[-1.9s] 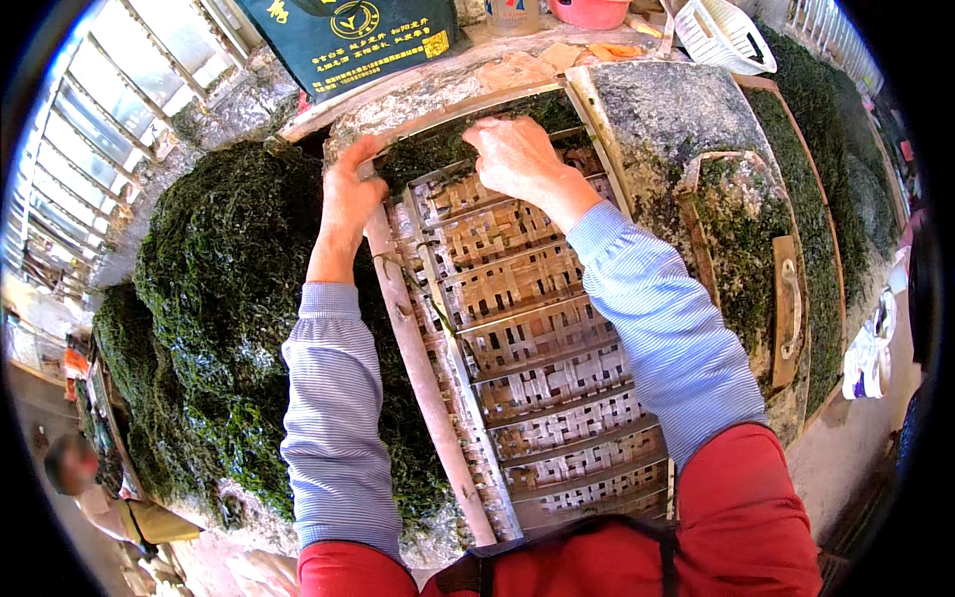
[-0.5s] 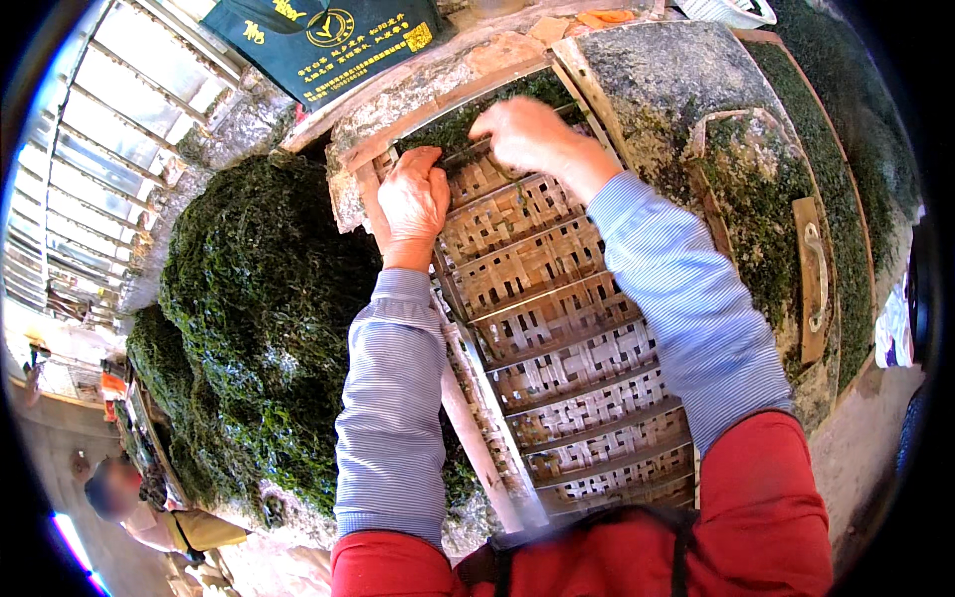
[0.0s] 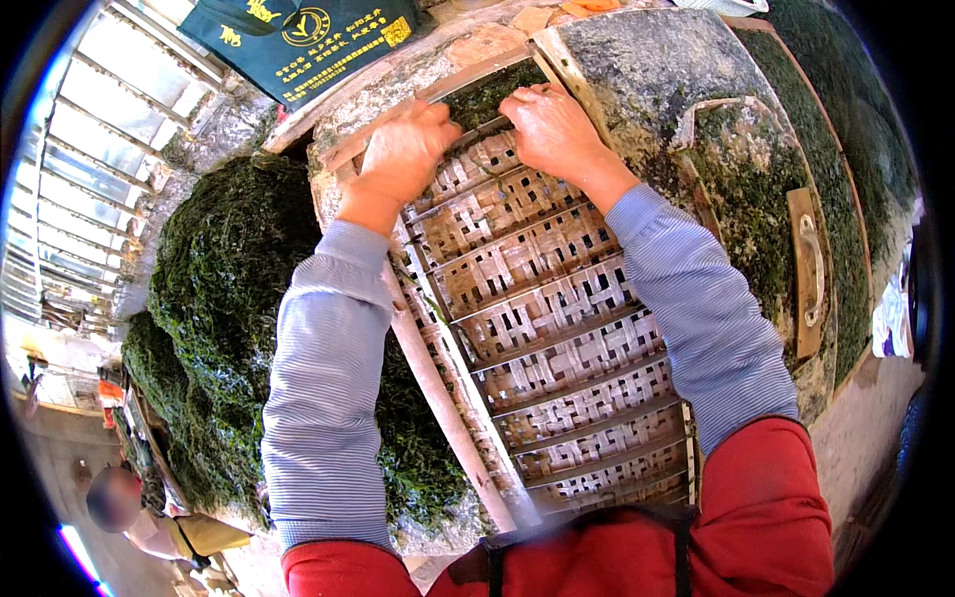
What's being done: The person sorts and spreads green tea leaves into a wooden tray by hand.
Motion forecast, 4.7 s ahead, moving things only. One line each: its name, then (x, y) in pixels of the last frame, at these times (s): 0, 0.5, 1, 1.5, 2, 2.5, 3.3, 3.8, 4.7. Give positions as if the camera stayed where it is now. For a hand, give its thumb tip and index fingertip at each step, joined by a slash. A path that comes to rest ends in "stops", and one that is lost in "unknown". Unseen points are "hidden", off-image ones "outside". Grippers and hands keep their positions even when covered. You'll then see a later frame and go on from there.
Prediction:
left hand: (443, 149)/(454, 135) (458, 151)/(483, 133) (408, 113)/(414, 107) (367, 209)/(364, 164) (378, 306)/(385, 294) (302, 254)/(303, 221) (416, 179)/(412, 153) (418, 175)/(426, 132) (503, 78)/(502, 79)
right hand: (525, 126)/(515, 113) (524, 118)/(515, 102) (520, 127)/(485, 108) (464, 154)/(432, 136) (457, 140)/(476, 125) (724, 137)/(727, 132) (545, 25)/(544, 29) (594, 90)/(573, 75) (523, 47)/(520, 46)

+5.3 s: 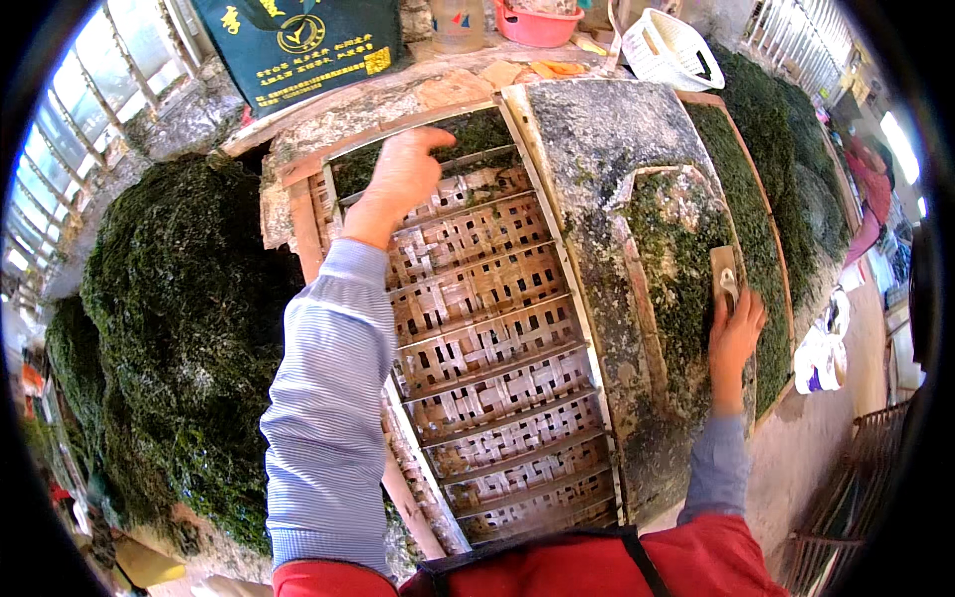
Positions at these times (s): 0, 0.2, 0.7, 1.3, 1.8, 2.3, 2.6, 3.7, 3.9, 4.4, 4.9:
wooden press board with metal handle: (727, 291) (723, 291) (384, 155) (408, 149) (418, 151) stops
bundle of green leaf strands: hidden hidden hidden hidden hidden (267, 447) (173, 451) (302, 462) (227, 495) (186, 472) (183, 512)
left hand: (416, 160)/(441, 141) (359, 190)/(372, 169) (354, 208)/(344, 157) (376, 398)/(368, 365) (349, 526)/(341, 514) (188, 490)/(184, 472) (89, 402)/(152, 366) (269, 466)/(292, 477) (183, 443)/(198, 447) (107, 440)/(126, 435) (118, 500)/(150, 497)
right hand: (727, 298)/(744, 282) (730, 313)/(743, 298) (428, 141)/(417, 128) (439, 133)/(420, 113) (319, 449)/(292, 423) (278, 441)/(251, 420) (157, 446)/(125, 422) (297, 420)/(311, 411) (216, 520)/(209, 478) (281, 505)/(281, 502) (193, 491)/(209, 476)

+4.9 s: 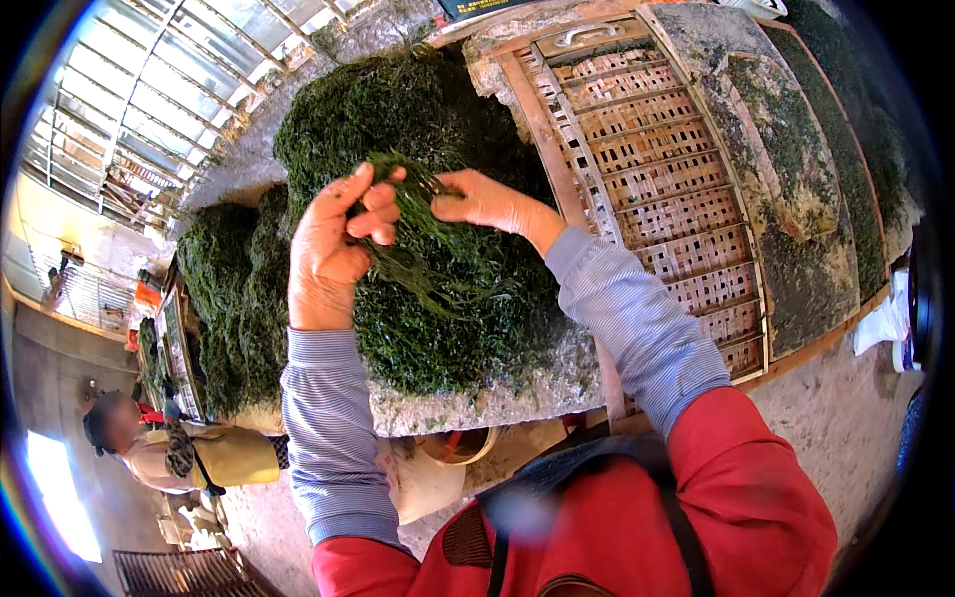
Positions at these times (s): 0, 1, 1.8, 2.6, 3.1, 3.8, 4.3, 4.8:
bundle of green leaf strands: (406, 216) (491, 172) (646, 43) (595, 64) (606, 65) (616, 61) (616, 62) (597, 65)
small clump of green leaf scraps: hidden hidden hidden hidden hidden (784, 137) (754, 74) (612, 54)
left hand: (358, 163)/(396, 170) (467, 122)/(497, 127) (616, 58)/(610, 60) (583, 68)/(575, 74) (574, 70)/(570, 61) (580, 83)/(568, 74) (588, 94)/(577, 85) (581, 94)/(575, 81)
right hand: (424, 201)/(431, 213) (568, 306)/(584, 294) (689, 17)/(691, 17) (614, 49)/(613, 60) (612, 61)/(610, 59) (778, 142)/(781, 123) (747, 69)/(746, 58) (626, 61)/(622, 57)

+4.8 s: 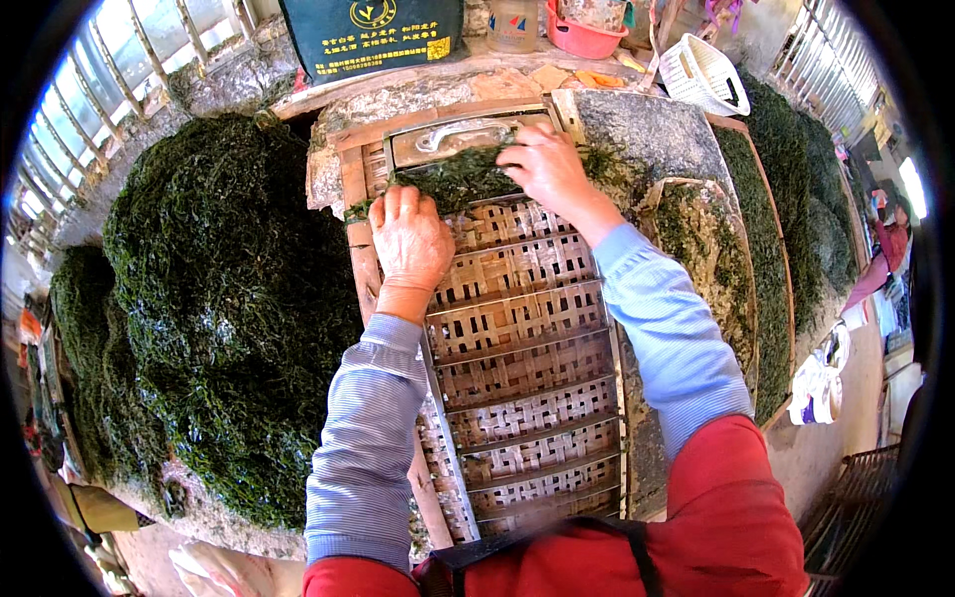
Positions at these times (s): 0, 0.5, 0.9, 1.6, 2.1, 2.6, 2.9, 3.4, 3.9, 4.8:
bundle of green leaf strands: (466, 179) (466, 180) (490, 175) (469, 181) (449, 183) (488, 174) (488, 172) (481, 176) (473, 175) (504, 171)
left hand: (434, 222)/(430, 201) (433, 219)/(431, 193) (436, 206)/(438, 196) (549, 205)/(552, 185) (378, 195)/(382, 159) (398, 186)/(400, 169) (402, 170)/(405, 153) (418, 220)/(434, 196) (427, 218)/(431, 205) (461, 197)/(444, 196)
right hand: (510, 173)/(506, 166) (489, 194)/(491, 185) (540, 173)/(546, 180) (554, 146)/(543, 135) (457, 207)/(471, 200) (421, 234)/(416, 208) (433, 226)/(425, 227) (518, 183)/(524, 190) (530, 169)/(527, 172) (564, 146)/(552, 130)

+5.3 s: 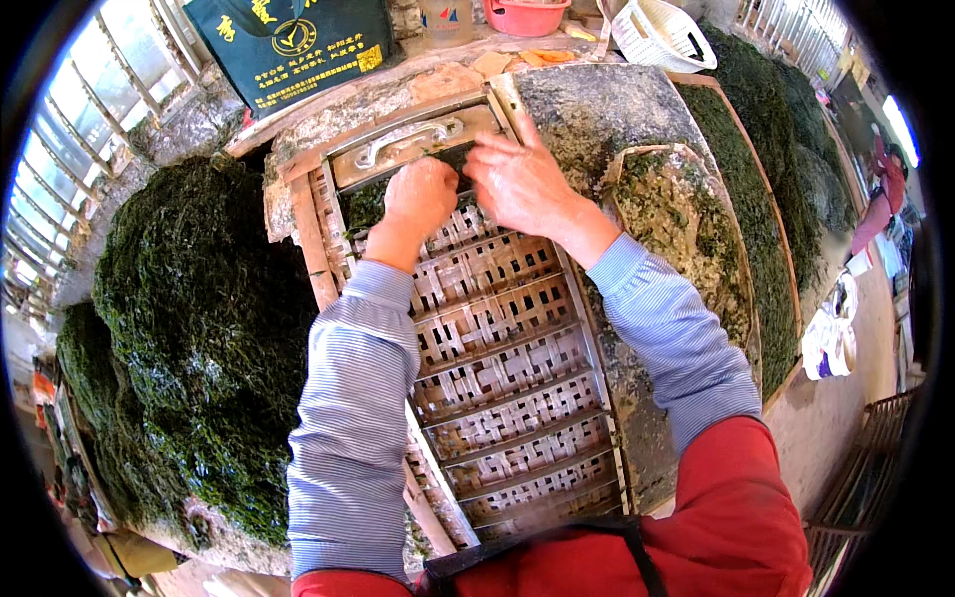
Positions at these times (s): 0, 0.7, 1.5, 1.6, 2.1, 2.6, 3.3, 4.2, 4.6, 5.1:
wooden press board with metal handle: (413, 143) (399, 141) (419, 174) (424, 167) (426, 180) stops
bundle of green leaf strands: (445, 170) (432, 219) stops
bundle of green leaf strands: hidden hidden hidden hidden hidden (267, 429) (317, 433) (205, 503) (202, 501) (196, 467)
left hand: (451, 185)/(453, 180) (354, 194)/(354, 174) (489, 286)/(454, 228) (483, 385)/(450, 341) (349, 526)/(336, 512) (216, 486)/(213, 471) (302, 462)/(311, 466) (178, 451)/(190, 439) (161, 479)/(191, 499) (108, 446)/(122, 474)
right hand: (479, 183)/(492, 179) (416, 134)/(416, 129) (439, 165)/(428, 136) (448, 153)/(436, 121) (336, 441)/(312, 407) (282, 433)/(263, 411) (334, 385)/(339, 358) (204, 514)/(199, 496) (248, 511)/(230, 500) (321, 492)/(315, 482)

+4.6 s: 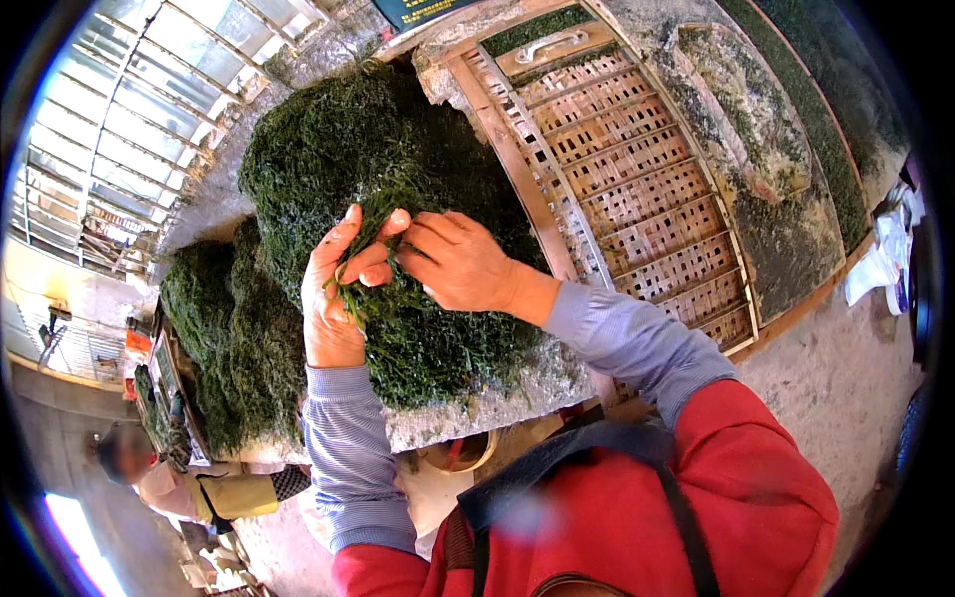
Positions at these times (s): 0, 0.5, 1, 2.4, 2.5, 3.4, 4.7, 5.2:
bundle of green leaf strands: (380, 239) (376, 221) (381, 232) (574, 161) (622, 140) (599, 67) (579, 73) (584, 72)
left hand: (345, 207)/(378, 217) (303, 162)/(312, 180) (317, 176)/(323, 182) (572, 200)/(565, 200) (618, 172)/(611, 164) (541, 90)/(536, 95) (549, 102)/(533, 95) (544, 104)/(530, 97)
right hand: (422, 265)/(407, 247) (480, 290)/(476, 281) (456, 291)/(441, 268) (594, 87)/(575, 104) (641, 73)/(640, 82) (671, 4)/(670, 9) (627, 72)/(620, 54) (717, 124)/(707, 97)

